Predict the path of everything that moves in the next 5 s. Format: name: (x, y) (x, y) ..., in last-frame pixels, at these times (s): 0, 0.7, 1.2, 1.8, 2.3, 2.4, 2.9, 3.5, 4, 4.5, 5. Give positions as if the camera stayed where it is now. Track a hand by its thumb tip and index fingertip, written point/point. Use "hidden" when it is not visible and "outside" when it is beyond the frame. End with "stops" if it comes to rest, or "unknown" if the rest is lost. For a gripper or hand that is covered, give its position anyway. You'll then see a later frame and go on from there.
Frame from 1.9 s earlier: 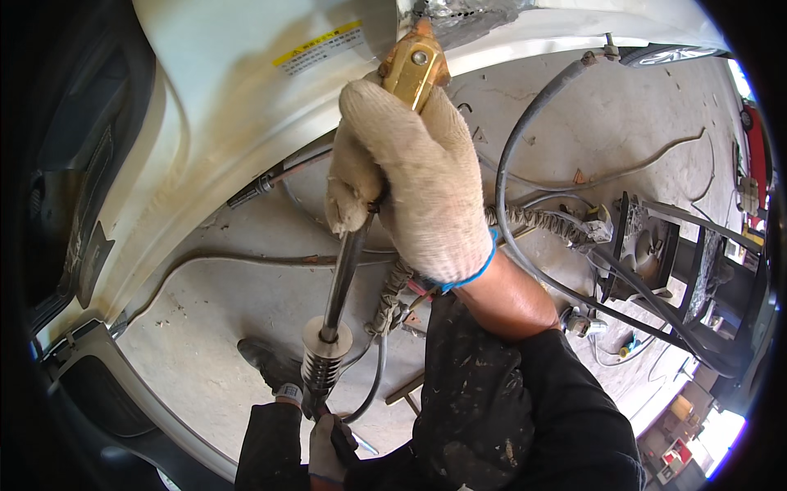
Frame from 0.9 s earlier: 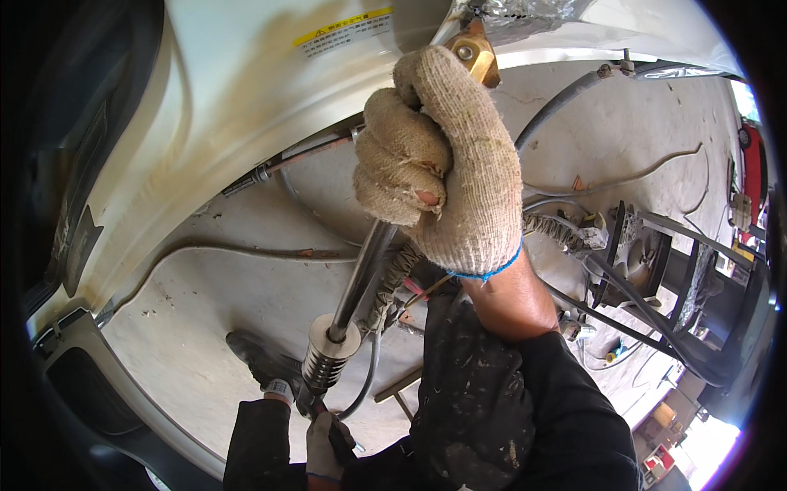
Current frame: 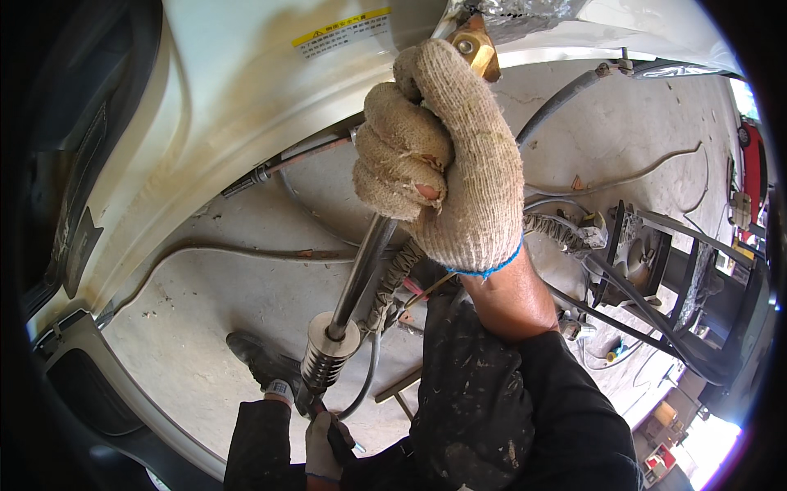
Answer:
slide hammer dent puller with brass tip: (347, 302) (334, 302) (329, 312) (361, 333) (354, 316) (348, 297) (345, 264) stops
teal angle grinder: (578, 329) (578, 329) (578, 329) (578, 329) (578, 329) (578, 329) (578, 329) (578, 332) (563, 324) (558, 321) (548, 236)
left hand: (321, 415)/(332, 420) (310, 417)/(323, 424) (315, 434)/(326, 444) (347, 423)/(346, 425) (349, 419)/(340, 417) (345, 408)/(338, 408) (319, 360)/(318, 369) (306, 374)/(284, 358) (354, 372)/(331, 354) (482, 325)/(479, 312) (506, 310)/(494, 259)
right hand: (450, 45)/(416, 88) (424, 43)/(416, 125) (402, 39)/(406, 105) (431, 189)/(452, 236) (404, 173)/(425, 215) (386, 160)/(397, 184) (417, 219)/(408, 218) (567, 337)/(583, 320) (551, 334)/(564, 321) (538, 351)/(543, 329) (555, 214)/(525, 191)

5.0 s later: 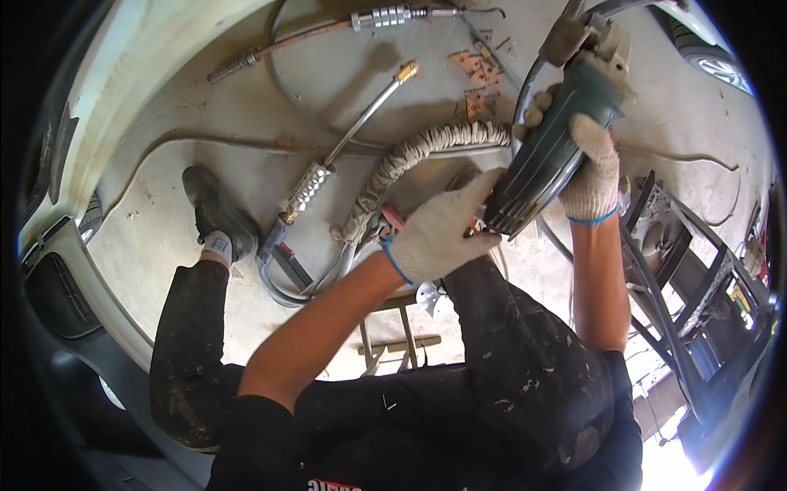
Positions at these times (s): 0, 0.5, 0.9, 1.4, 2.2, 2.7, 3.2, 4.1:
slide hammer dent puller with brass tip: (325, 167) (325, 167) (325, 167) (327, 161) (386, 129) (379, 125) (380, 124) (366, 112)
teal angle grinder: (566, 123) (511, 118) (489, 114) (504, 114) (553, 115) (534, 110) (522, 111) (532, 113)
left hand: (497, 236)/(493, 169) (465, 231)/(465, 183) (483, 206)/(469, 179) (377, 100)/(368, 111) (382, 136)/(382, 148) (384, 130)/(374, 140) (381, 130)/(370, 137) (372, 122)/(360, 132)
right hand: (579, 114)/(543, 88) (516, 99)/(497, 89) (491, 105)/(466, 82) (501, 97)/(494, 90) (541, 139)/(546, 104) (519, 131)/(522, 99) (509, 134)/(513, 103) (515, 126)/(524, 104)

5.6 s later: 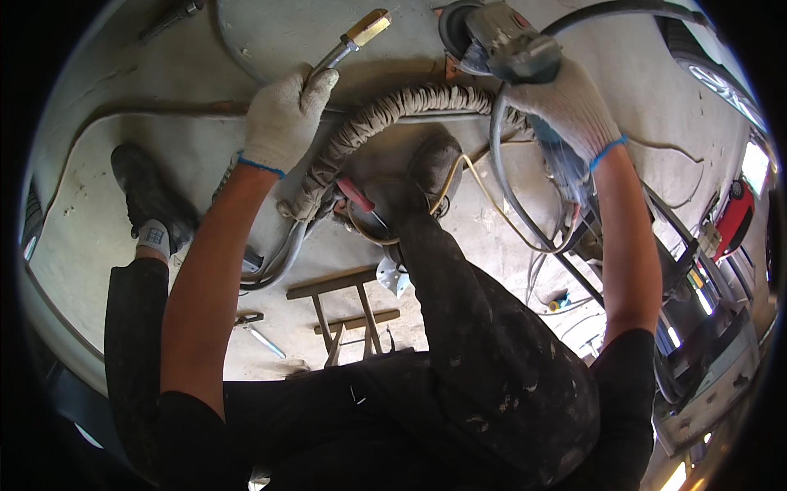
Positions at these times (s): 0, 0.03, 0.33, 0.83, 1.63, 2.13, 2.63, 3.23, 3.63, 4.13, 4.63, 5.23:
slide hammer dent puller with brass tip: (322, 66) (323, 68) (328, 68) (317, 64) (325, 68) (312, 67) (289, 102) stops
teal angle grinder: (537, 91) (540, 91) (517, 73) (511, 77) (504, 71) (525, 72) (520, 90) (472, 117) (440, 112) (435, 102) (435, 105) (438, 116)
left hand: (335, 75)/(317, 91) (333, 74)/(315, 90) (334, 77)/(313, 94) (328, 73)/(310, 89) (331, 77)/(312, 91) (322, 73)/(303, 90) (314, 61)/(291, 106) (304, 62)/(292, 101) stops
right hand: (509, 96)/(517, 71) (513, 97)/(523, 73) (487, 96)/(496, 67) (479, 92)/(494, 68) (458, 89)/(480, 54) (496, 82)/(510, 63) (494, 88)/(496, 73) (451, 121)/(448, 110) (423, 114)/(413, 111) (421, 101)/(412, 100) (415, 109)/(409, 104) (420, 124)/(414, 119)

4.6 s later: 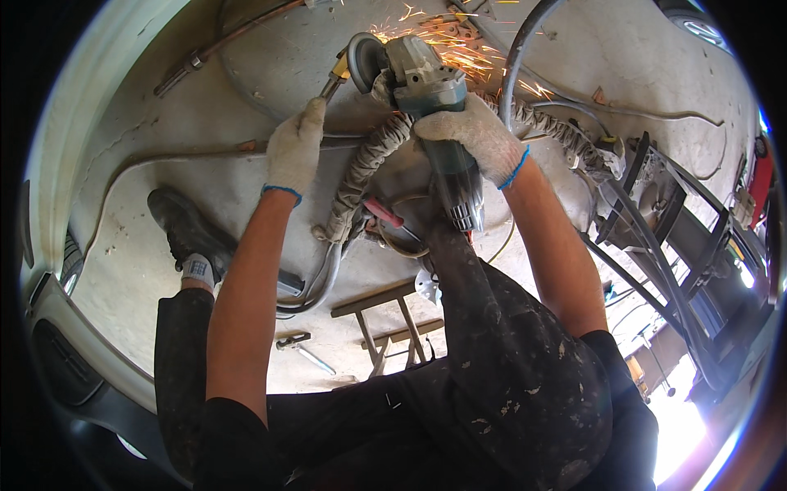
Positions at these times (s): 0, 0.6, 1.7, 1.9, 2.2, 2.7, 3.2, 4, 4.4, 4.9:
slide hammer dent puller with brass tip: (305, 133) (302, 133) (305, 143) (304, 143) (310, 147) (315, 148) (318, 146) (299, 111) (284, 165) (284, 165)
teal angle grinder: (439, 118) (444, 127) (497, 132) (499, 132) (494, 116) (521, 89) (527, 79) (530, 93) (521, 110) (501, 96)
left hand: (319, 100)/(313, 135) (317, 100)/(310, 138) (305, 135)/(303, 170) (303, 141)/(302, 173) (310, 145)/(314, 167) (317, 143)/(311, 176) (321, 144)/(313, 175) (313, 109)/(304, 114) (432, 190)/(420, 157) (477, 196)/(440, 142)
right hand: (419, 125)/(416, 120) (427, 139)/(423, 134) (493, 166)/(464, 147) (502, 169)/(460, 152) (500, 144)/(461, 125) (522, 109)/(483, 90) (525, 94)/(493, 73) (524, 109)/(502, 88) (493, 120)/(491, 93) (466, 85)/(494, 70)

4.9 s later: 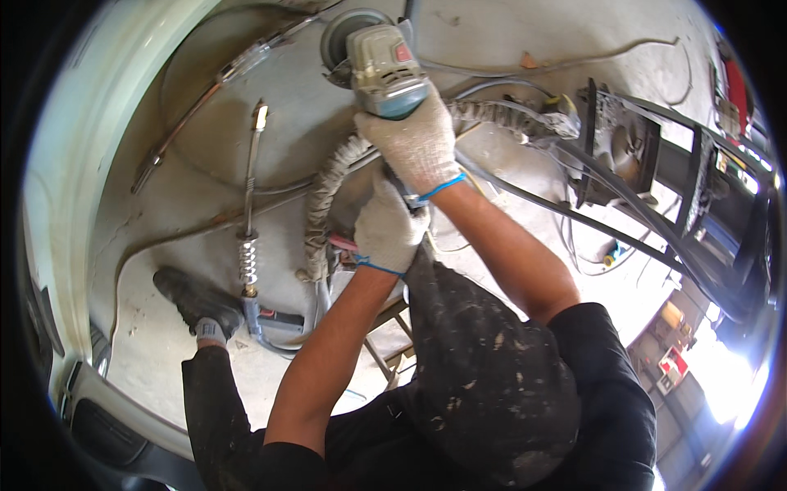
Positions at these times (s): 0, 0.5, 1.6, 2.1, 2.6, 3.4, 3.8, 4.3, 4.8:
teal angle grinder: (396, 110) (515, 204) (521, 266) (533, 256) stops
red-handled screwdriver: (347, 244) (347, 244) (347, 244) (347, 244) (354, 258) (298, 290) (329, 286) (369, 280) (369, 280)
left hand: (426, 204)/(375, 167) (358, 260)/(342, 235) (325, 271)/(308, 259) (362, 264)/(358, 244) (343, 246)/(343, 241) (286, 346)/(285, 332) (373, 285)/(368, 267) (266, 304)/(258, 306) (282, 308)/(282, 314)
right hand: (360, 115)/(390, 87) (486, 220)/(514, 188) (514, 282)/(517, 277) (473, 240)/(473, 230) (455, 242)/(455, 230) (494, 265)/(494, 248) (715, 153)/(727, 152) (332, 176)/(328, 132) (255, 137)/(261, 142)

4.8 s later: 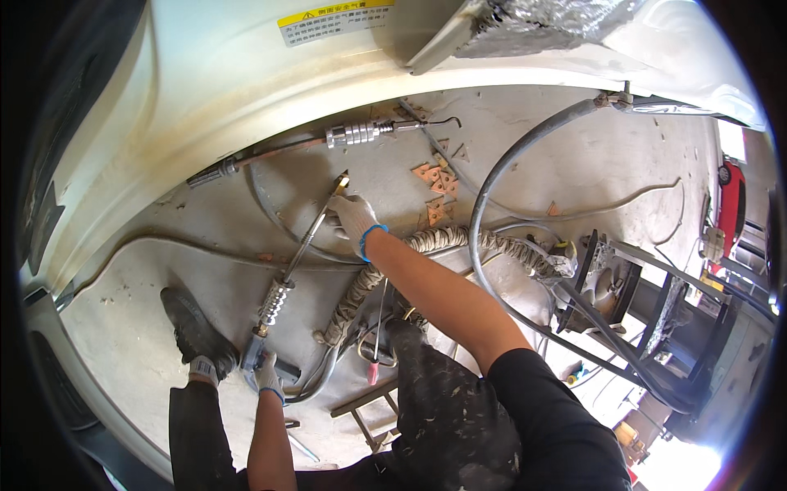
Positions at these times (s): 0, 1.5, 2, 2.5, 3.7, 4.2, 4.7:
slide hammer dent puller with brass tip: (288, 273) (341, 447) (373, 440) (370, 438) (384, 450) (292, 327) (352, 413)
left hand: (269, 354)/(263, 358) (282, 483)/(277, 467) outside/(279, 481) outside/(279, 484) outside outside outside
right hand: (327, 198)/(326, 204) (426, 66)/(436, 192) (457, 67)/(462, 162) (472, 56)/(458, 151) (470, 49)/(465, 142) (269, 455)/(244, 428) (250, 485)/(253, 470)

